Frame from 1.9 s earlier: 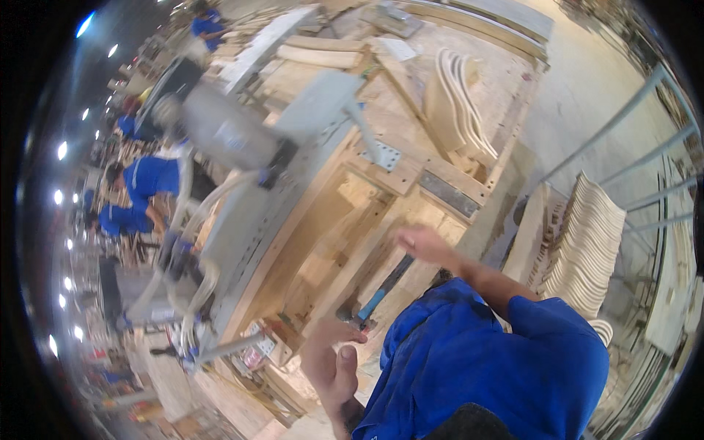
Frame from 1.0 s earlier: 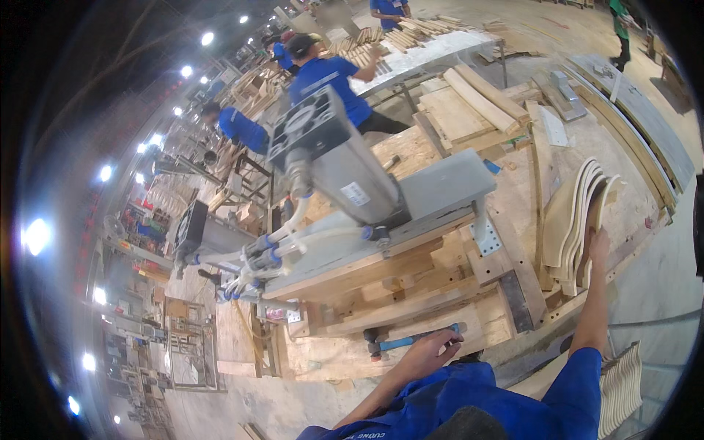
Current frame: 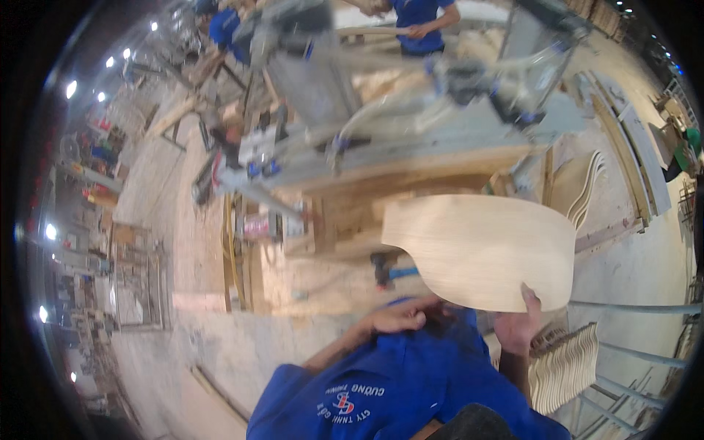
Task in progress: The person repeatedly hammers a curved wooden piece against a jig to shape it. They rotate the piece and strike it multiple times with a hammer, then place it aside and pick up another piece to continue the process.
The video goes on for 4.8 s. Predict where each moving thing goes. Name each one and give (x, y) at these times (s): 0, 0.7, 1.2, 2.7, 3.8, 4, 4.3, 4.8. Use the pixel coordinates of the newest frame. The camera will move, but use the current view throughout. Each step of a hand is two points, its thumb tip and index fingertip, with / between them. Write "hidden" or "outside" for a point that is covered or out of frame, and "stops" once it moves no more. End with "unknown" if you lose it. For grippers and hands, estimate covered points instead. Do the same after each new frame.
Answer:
curved plywood chair-back panel: (484, 251) (326, 292) (331, 290) (342, 289) (483, 244) (387, 255) (330, 285) (336, 290)
left hand: (423, 318)/(452, 303) (392, 278)/(403, 277) (398, 266)/(409, 264) (397, 260)/(411, 262) (384, 250)/(400, 257) (393, 254)/(414, 261) (399, 255)/(419, 258) (400, 253)/(421, 255)
right hand: (529, 296)/(517, 270) (446, 265)/(430, 270) (450, 251)/(440, 260) (465, 246)/(460, 256) (517, 324)/(515, 317) (453, 286)/(442, 279) (455, 235)/(437, 249) (451, 237)/(443, 244)

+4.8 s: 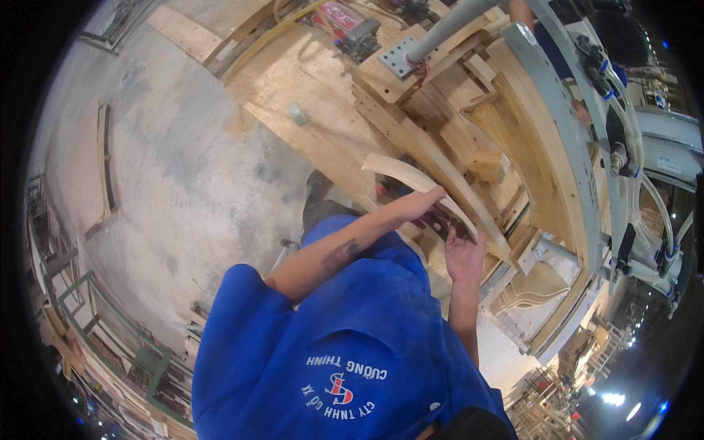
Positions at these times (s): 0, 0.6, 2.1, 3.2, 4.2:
curved plywood chair-back panel: (426, 186) (425, 203) (531, 230) (519, 204) (524, 203)
left hand: (444, 192)/(447, 208) (438, 223)/(441, 231) (459, 161)/(455, 159) (453, 140)/(451, 140) (453, 164)/(447, 169)
right hand: (481, 225)/(466, 219) (483, 264)/(474, 254) (513, 216)/(508, 206) (500, 186)/(496, 178) (486, 198)/(482, 191)

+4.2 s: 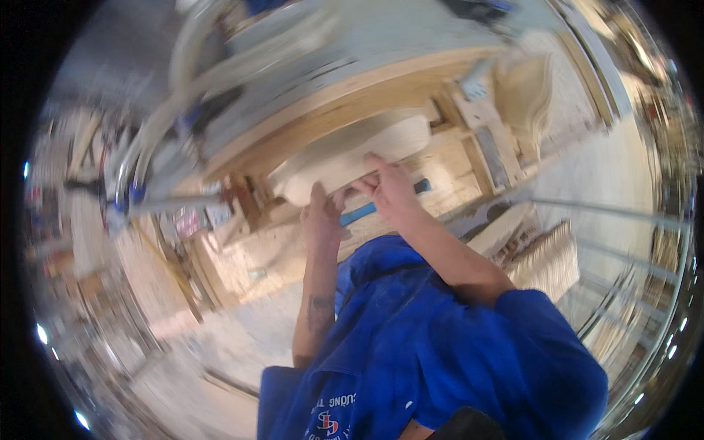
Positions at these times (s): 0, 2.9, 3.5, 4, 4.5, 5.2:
curved plywood chair-back panel: (350, 156) (339, 139) (340, 147) (352, 152) stops
blue-handled mallet: (368, 209) (368, 209) (368, 209) (364, 209) (365, 130) (480, 165)
right hand: (371, 153)/(366, 151) (383, 132)/(378, 127) (384, 142)/(373, 140) (371, 214)/(361, 199) (376, 185)/(378, 159) (468, 185)/(470, 183)

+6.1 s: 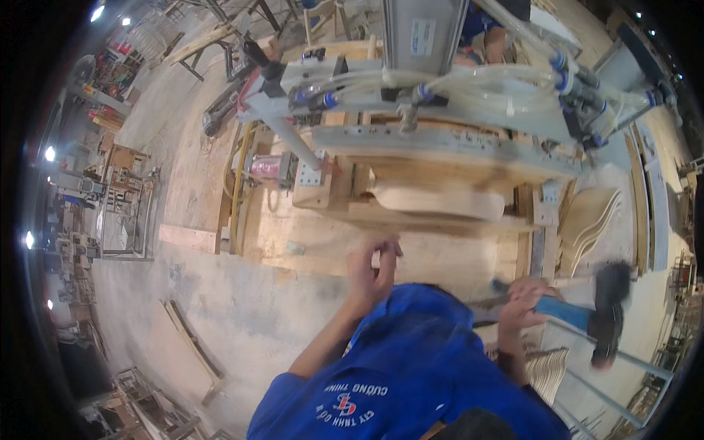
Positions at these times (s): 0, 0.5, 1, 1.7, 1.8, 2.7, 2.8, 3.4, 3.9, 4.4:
curved plywood chair-back panel: (595, 228) hidden hidden hidden hidden hidden hidden hidden (580, 303) (482, 278)
blue-handled mallet: (567, 312) (453, 253) (406, 249) (410, 252) (410, 252) (410, 252) (410, 252) (410, 252) (410, 251) (377, 256)
black pneumatic valve lever: (255, 52) (255, 52) (260, 48) hidden hidden hidden (268, 62) stops
left hand: (384, 245)/(392, 236) (292, 118)/(272, 100) (302, 62)/(261, 45) (439, 282)/(439, 278) (412, 277)/(410, 272) (499, 284)/(496, 279) (501, 275)/(499, 271) (482, 288)/(485, 281) (397, 257)/(396, 242) (390, 269)/(394, 249)
right hand: (530, 300)/(532, 280) (462, 271)/(475, 259) (419, 255)/(418, 240) (487, 278)/(488, 270) (525, 274)/(528, 267) (587, 210)/(594, 199) (577, 198)/(584, 186) (584, 206)/(596, 191) (628, 340)/(654, 333) (523, 293)/(514, 280)

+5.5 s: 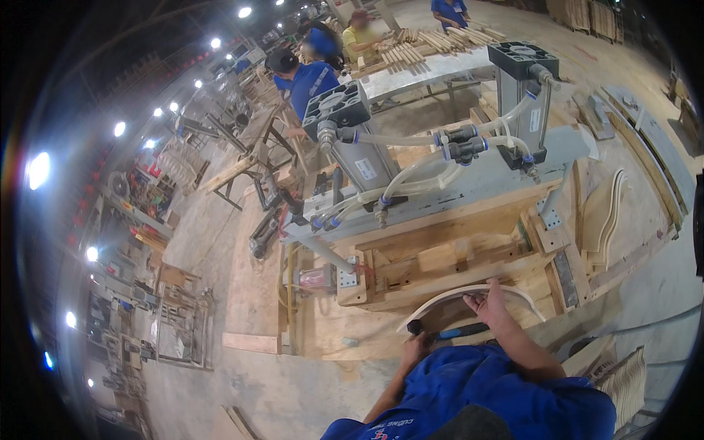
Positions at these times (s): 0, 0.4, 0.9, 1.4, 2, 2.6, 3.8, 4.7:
curved plywood chair-back panel: (473, 290) (465, 293) (462, 294) (459, 294) (459, 294) (468, 292) stops

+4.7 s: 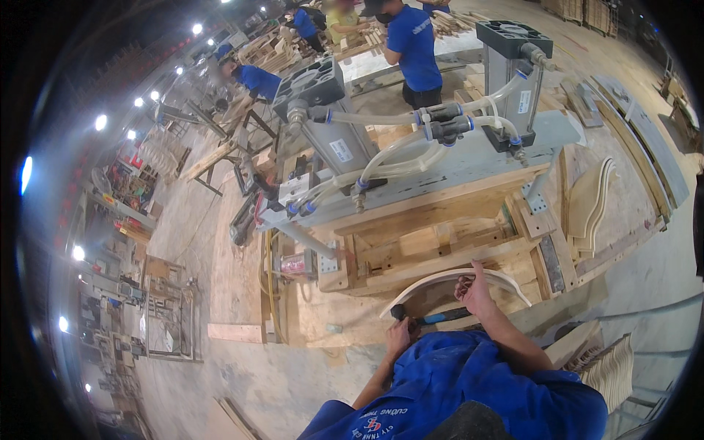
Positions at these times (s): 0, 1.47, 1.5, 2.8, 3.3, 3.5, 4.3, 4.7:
curved plywood chair-back panel: (456, 275) (443, 276) (442, 276) (424, 274) (440, 246) (441, 242) (437, 243) (437, 248)
left hand: (420, 326)/(414, 321) (425, 327)/(418, 323) (425, 326)/(418, 322) (409, 301)/(410, 291) (419, 268)/(423, 264) (418, 262)/(422, 258) (416, 260)/(420, 258) (415, 267)/(426, 272)
right hand: (476, 259)/(465, 279) (483, 255)/(478, 276) (483, 255)/(479, 276) (456, 273)/(451, 266) (464, 247)/(457, 242) (461, 244)/(454, 240) stops

